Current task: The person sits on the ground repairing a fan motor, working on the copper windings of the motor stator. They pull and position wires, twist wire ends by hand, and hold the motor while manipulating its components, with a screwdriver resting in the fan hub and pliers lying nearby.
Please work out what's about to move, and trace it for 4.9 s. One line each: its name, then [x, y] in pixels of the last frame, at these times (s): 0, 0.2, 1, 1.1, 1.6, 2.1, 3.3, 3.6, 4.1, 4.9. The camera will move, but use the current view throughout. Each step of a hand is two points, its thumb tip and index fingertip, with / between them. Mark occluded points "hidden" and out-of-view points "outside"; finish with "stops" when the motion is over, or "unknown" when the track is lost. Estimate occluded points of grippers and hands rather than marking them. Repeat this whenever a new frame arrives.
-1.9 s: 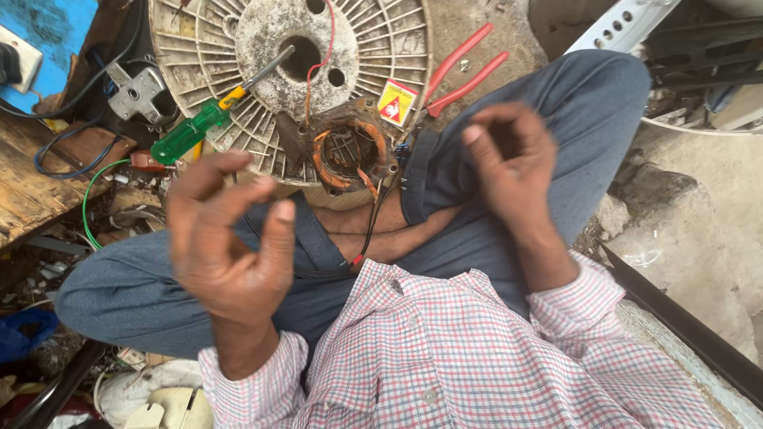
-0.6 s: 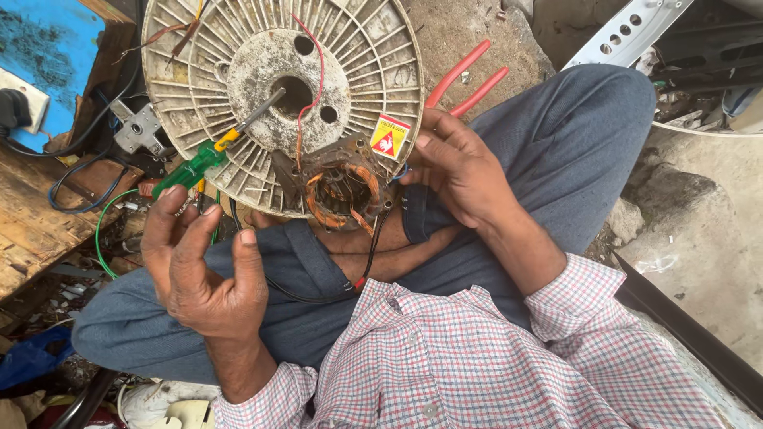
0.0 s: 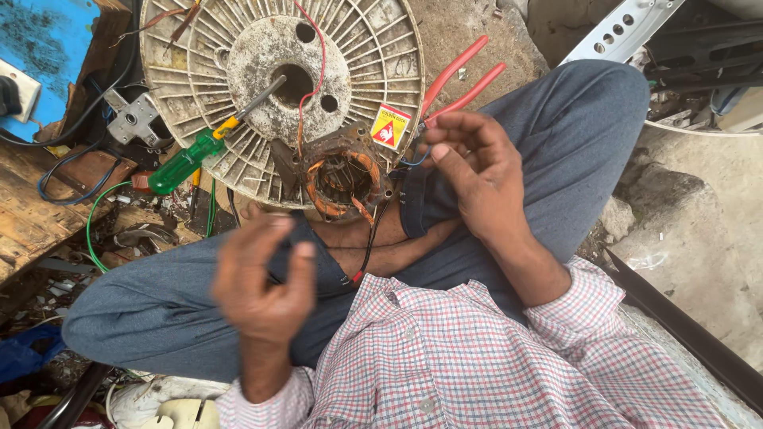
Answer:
black test lead with thick probe: [371, 238] [371, 238] [371, 238] [371, 238] [371, 238] hidden hidden hidden [374, 225] [439, 194]
thin black test lead: [377, 222] [377, 222] [377, 222] [377, 222] [377, 222] hidden hidden hidden [386, 200] [523, 99]
looped blue and black cable: [74, 176] [74, 176] [74, 176] [74, 176] [74, 176] [74, 176] [74, 176] [74, 176] [74, 176] [35, 135]
left hand: [304, 241]/[286, 223] [348, 241]/[334, 222] [321, 239]/[313, 226] [323, 246]/[313, 236] [333, 256]/[322, 245] [373, 217]/[361, 213] [385, 208]/[368, 205] [388, 219]/[362, 207] [279, 249]/[252, 243] [22, 113]/outside
right hand: [437, 151]/[442, 121] [437, 160]/[448, 132] [445, 136]/[445, 109] [464, 138]/[471, 107] [388, 178]/[380, 170] [385, 175]/[375, 177] [432, 150]/[421, 140] [438, 152]/[429, 138] [398, 126]/[411, 110] [497, 118]/[484, 116]

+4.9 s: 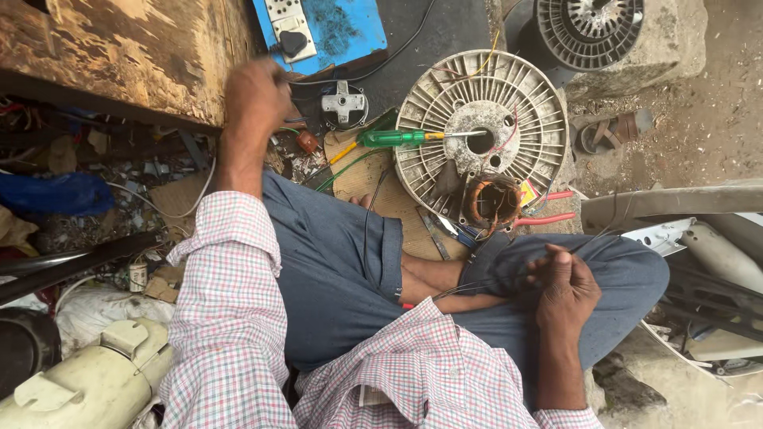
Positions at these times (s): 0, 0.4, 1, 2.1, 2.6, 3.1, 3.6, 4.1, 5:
black test lead with thick probe: [501, 276] [509, 285] [509, 280] [517, 285] [512, 294] [518, 295] [527, 304] [488, 290] [504, 297]
thin black test lead: [590, 242] [596, 246] [593, 242] [590, 250] [593, 256] [595, 257] [539, 303] [518, 273] [545, 297]
red-brown plug with green wire: [306, 141] [306, 141] hidden hidden hidden hidden [286, 7] stops
looped blue and black cable: [286, 81] [284, 94] [282, 113] stops
right hand: [560, 249]/[547, 246] [568, 257]/[556, 255] [563, 254]/[552, 251] [562, 260]/[550, 256] [562, 270]/[551, 266] [566, 276]/[554, 271] [585, 277]/[566, 268] [455, 320]/[448, 311] [525, 310]/[508, 310]

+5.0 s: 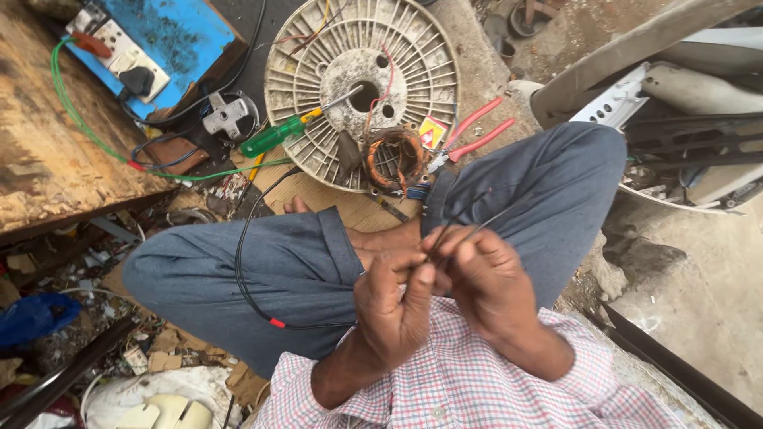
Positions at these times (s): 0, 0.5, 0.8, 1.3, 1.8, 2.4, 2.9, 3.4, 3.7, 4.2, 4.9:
black test lead with thick probe: [434, 248] [290, 181] [288, 182] [328, 199] [327, 200] [316, 196] [329, 190] [321, 194] [329, 195] [324, 191] [337, 190]
thin black test lead: [477, 229] [489, 286] [462, 197] [427, 201] [418, 190] [415, 186] [415, 186] [410, 184] [408, 188] [410, 187] [422, 184]
left hand: [420, 269]/[414, 257] [279, 192]/[271, 188] [306, 195]/[293, 191] [320, 208]/[302, 203] [318, 210]/[301, 211] [313, 203]/[298, 204] [322, 201]/[306, 201] [317, 203]/[301, 205] [323, 206]/[307, 204] [322, 201]/[306, 201] [336, 200]/[317, 198]
right hand: [468, 247]/[454, 254] [497, 220]/[484, 217] [476, 215]/[473, 213] [438, 213]/[441, 213] [432, 203]/[435, 214] [426, 200]/[431, 210] [429, 200]/[432, 209] [423, 197]/[425, 205] [420, 201]/[423, 210] [423, 202]/[427, 209] [434, 196]/[439, 206]

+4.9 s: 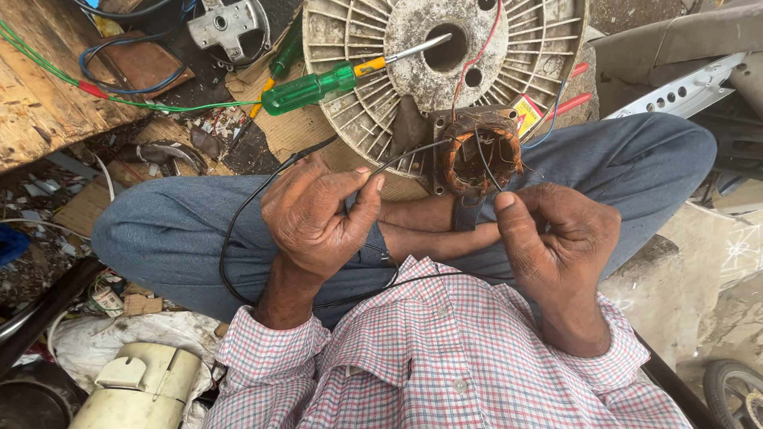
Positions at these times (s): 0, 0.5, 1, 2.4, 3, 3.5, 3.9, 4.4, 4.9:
black test lead with thick probe: [384, 167] [381, 159] [373, 161] [331, 152] outside outside outside outside [367, 36]
thin black test lead: [490, 174] [486, 180] [485, 175] [568, 183] [577, 111] [562, 112] [564, 106] [568, 115] [558, 168]
left hand: [380, 178]/[359, 176] [376, 171]/[354, 172] [364, 173]/[346, 174] [325, 163]/[304, 169] outside [388, 9]/outside [397, 4]/outside [392, 0]/outside [325, 3]/[313, 20]
right hand: [504, 195]/[504, 206] [503, 202]/[500, 211] [500, 199]/[500, 206] [578, 214]/[564, 221] [585, 141]/[596, 127] [582, 134]/[594, 122] [588, 129]/[595, 115] [591, 138]/[604, 123] [574, 186]/[584, 175]

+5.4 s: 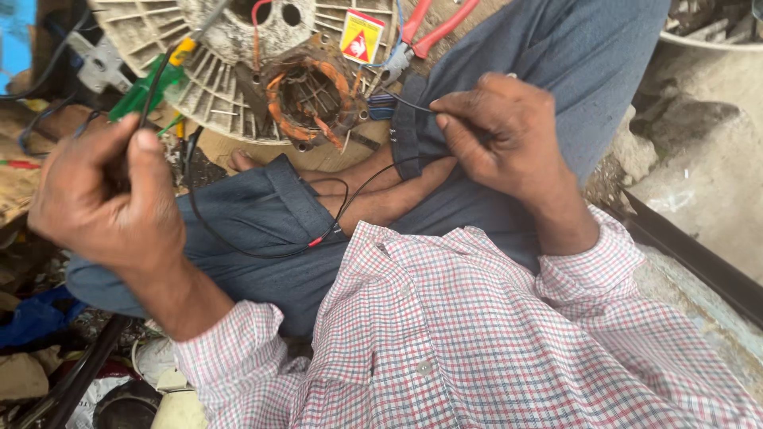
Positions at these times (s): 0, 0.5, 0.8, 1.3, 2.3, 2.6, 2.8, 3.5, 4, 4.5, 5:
black test lead with thick probe: [155, 86] outside outside outside outside outside outside outside outside outside outside
thin black test lead: [414, 106] [388, 93] [391, 94] [398, 94] [394, 89] [396, 89] [397, 89] [403, 94] [411, 92] [423, 96] [426, 102]
left hand: [143, 132]/[131, 126] outside outside outside outside outside outside outside outside outside outside
right hand: [444, 114]/[443, 101] [417, 116]/[412, 99] [421, 117]/[415, 97] [424, 118]/[420, 97] [420, 112]/[418, 93] [422, 112]/[420, 91] [421, 112]/[421, 91] [427, 115]/[426, 97] [441, 112]/[439, 97] [454, 113]/[449, 96] [455, 121]/[453, 105]

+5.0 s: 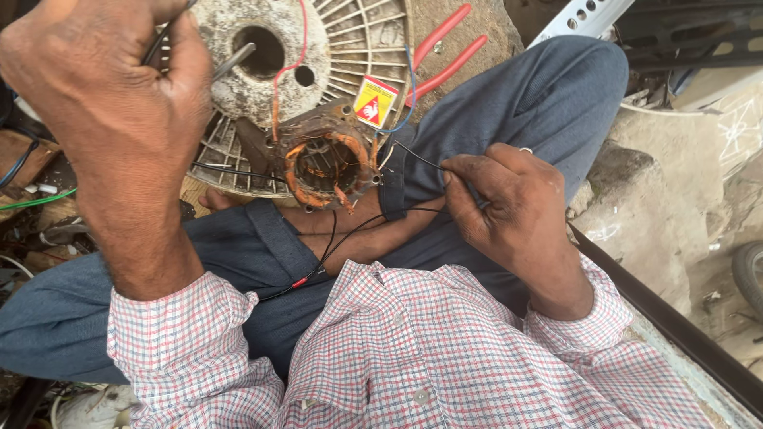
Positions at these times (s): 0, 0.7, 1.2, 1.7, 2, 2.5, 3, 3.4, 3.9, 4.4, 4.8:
black test lead with thick probe: [187, 6] outside outside [261, 193] [280, 168] [278, 164] [282, 166] [276, 161] [288, 169] [311, 174] [344, 181]
thin black test lead: [422, 158] [419, 157] [418, 153] [416, 158] [417, 158] [417, 157] [426, 155] [430, 153] [431, 154] [446, 153] [423, 168]
left hand: [160, 30]/[175, 24] [154, 22]/[168, 18] [139, 26]/[152, 12] [232, 207]/[213, 194] [256, 184]/[240, 171] [252, 181]/[236, 170] [261, 172]/[235, 178] [259, 181]/[234, 179] [265, 186]/[239, 186] [287, 192]/[257, 188] [316, 198]/[300, 191]
right hand: [449, 177]/[448, 163] [445, 175]/[445, 162] [446, 175]/[445, 159] [442, 177]/[442, 162] [441, 175]/[443, 161] [443, 175]/[443, 160] [452, 170]/[451, 155] [458, 169]/[457, 153] [456, 169]/[454, 154] [474, 171]/[475, 155] [452, 188]/[452, 173]

